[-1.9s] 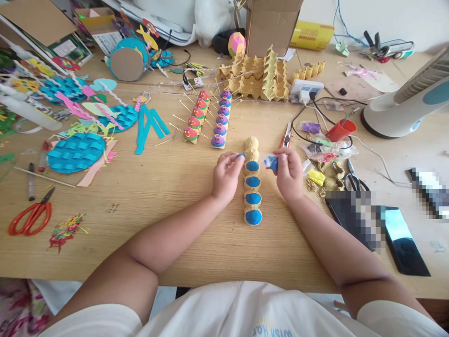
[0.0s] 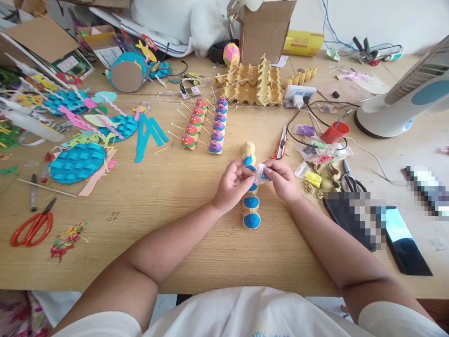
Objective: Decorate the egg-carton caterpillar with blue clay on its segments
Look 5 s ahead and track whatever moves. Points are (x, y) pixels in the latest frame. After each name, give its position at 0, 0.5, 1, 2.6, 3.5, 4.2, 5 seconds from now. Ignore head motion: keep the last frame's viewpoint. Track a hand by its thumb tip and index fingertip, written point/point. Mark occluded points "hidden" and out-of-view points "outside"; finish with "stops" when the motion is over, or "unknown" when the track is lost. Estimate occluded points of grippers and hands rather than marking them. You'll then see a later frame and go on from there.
small piece of blue clay: (248, 161) (244, 161) (242, 159) (255, 171) (256, 173) (250, 170) (252, 171)
small plastic bag of blue clay: (263, 173) (265, 169) (263, 169) hidden (290, 161) stops
left hand: (256, 177)/(248, 161) (255, 174)/(245, 159) (255, 173)/(244, 159) (233, 168)/(255, 169) (257, 175)/(255, 173) (252, 172)/(251, 164) (250, 169)/(246, 175)
right hand: (263, 168)/(261, 174) (259, 168)/(259, 168) (256, 169)/(260, 173) (252, 173)/(250, 165) (258, 172)/(256, 182) (261, 164)/(259, 169) (253, 176)/(254, 181)

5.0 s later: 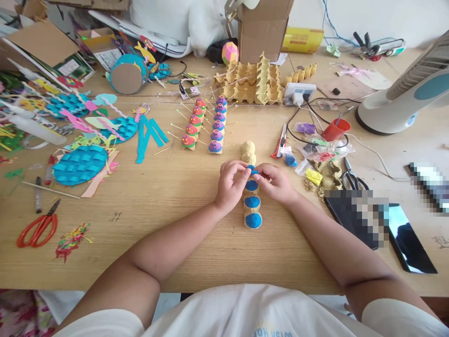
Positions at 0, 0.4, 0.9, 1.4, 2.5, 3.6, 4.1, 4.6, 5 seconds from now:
right hand: (252, 175)/(254, 180) (251, 174)/(259, 184) (253, 173)/(258, 184) (252, 176)/(259, 184) (257, 170)/(258, 179) (253, 171)/(255, 179) (255, 168)/(258, 183) (281, 173)/(285, 170) (340, 228)/(366, 211)

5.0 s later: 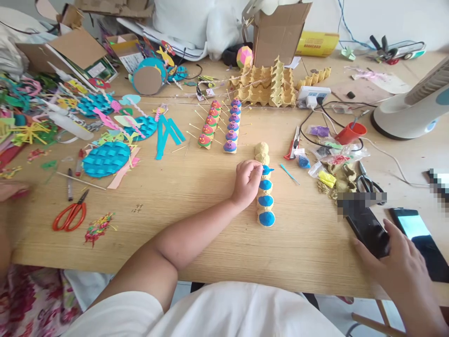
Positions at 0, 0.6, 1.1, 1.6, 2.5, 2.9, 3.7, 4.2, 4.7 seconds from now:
small piece of blue clay: (267, 169) (267, 170) (267, 170) (266, 169) (267, 170) (269, 167) (265, 165) (267, 164) (266, 159)
left hand: (261, 165)/(262, 171) (261, 165)/(262, 170) (261, 165)/(262, 171) (260, 164)/(260, 171) (264, 166)/(262, 170) (267, 166)/(264, 161) (265, 164)/(261, 162) (269, 164)/(261, 158) (267, 161)/(266, 153)
right hand: (353, 232)/(381, 217) (351, 240)/(378, 226) (349, 242)/(363, 230) (284, 167)/(283, 153) (270, 171)/(270, 176) (272, 161)/(275, 174) (267, 158)/(267, 169) (273, 157)/(270, 167) (276, 154)/(270, 166)

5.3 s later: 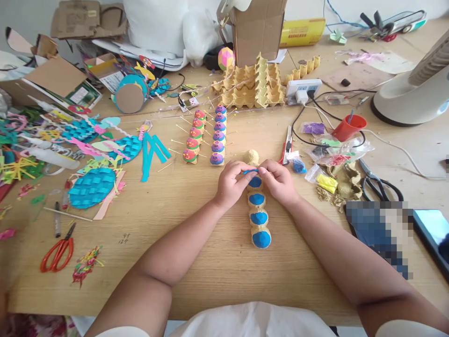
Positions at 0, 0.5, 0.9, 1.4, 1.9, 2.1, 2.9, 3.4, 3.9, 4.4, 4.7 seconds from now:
left hand: (256, 171)/(255, 171) (259, 173)/(258, 169) (259, 174)/(258, 168) (252, 166)/(252, 169) (246, 163)/(249, 168) (249, 165)/(250, 164) (248, 165)/(249, 163) (247, 168)/(250, 165) stops
right hand: (258, 168)/(259, 179) (260, 165)/(262, 180) (259, 166)/(260, 177) (264, 162)/(261, 175) (258, 166)/(258, 175) (258, 166)/(259, 173) (257, 162)/(255, 166) stops

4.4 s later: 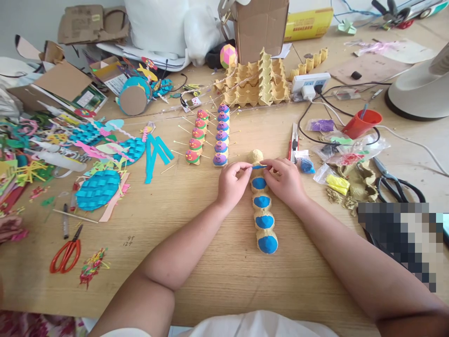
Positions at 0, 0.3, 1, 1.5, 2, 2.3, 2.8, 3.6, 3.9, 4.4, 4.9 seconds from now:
right hand: (264, 169)/(258, 165) (263, 167)/(256, 165) (258, 166)/(254, 165) (258, 166)/(254, 167) (259, 166)/(254, 166) (260, 165)/(255, 165) (270, 162)/(262, 158) (265, 160)/(268, 156) (264, 160)/(269, 159) (261, 162)/(269, 160) (256, 167)/(270, 158)

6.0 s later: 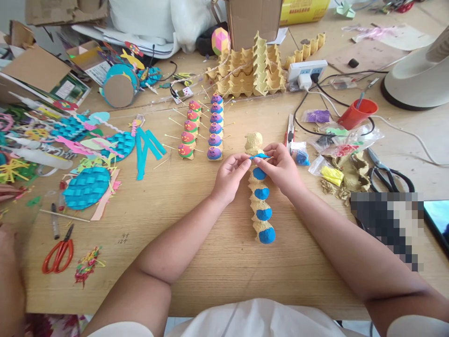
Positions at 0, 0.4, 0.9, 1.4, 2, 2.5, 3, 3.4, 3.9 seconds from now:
left hand: (252, 159)/(247, 158) (252, 156)/(245, 158) (239, 150)/(247, 154) (233, 146)/(247, 153) (235, 147)/(257, 156) (231, 145)/(248, 150) (230, 144)/(248, 151) (230, 145)/(247, 150) (233, 146)/(247, 150)
right hand: (249, 159)/(264, 153) (245, 163)/(261, 153) (261, 145)/(266, 151) (259, 150)/(261, 149) (257, 157)/(258, 157) (258, 153)/(264, 158) (255, 156)/(264, 156) (254, 155)/(262, 156) (259, 147)/(266, 154)

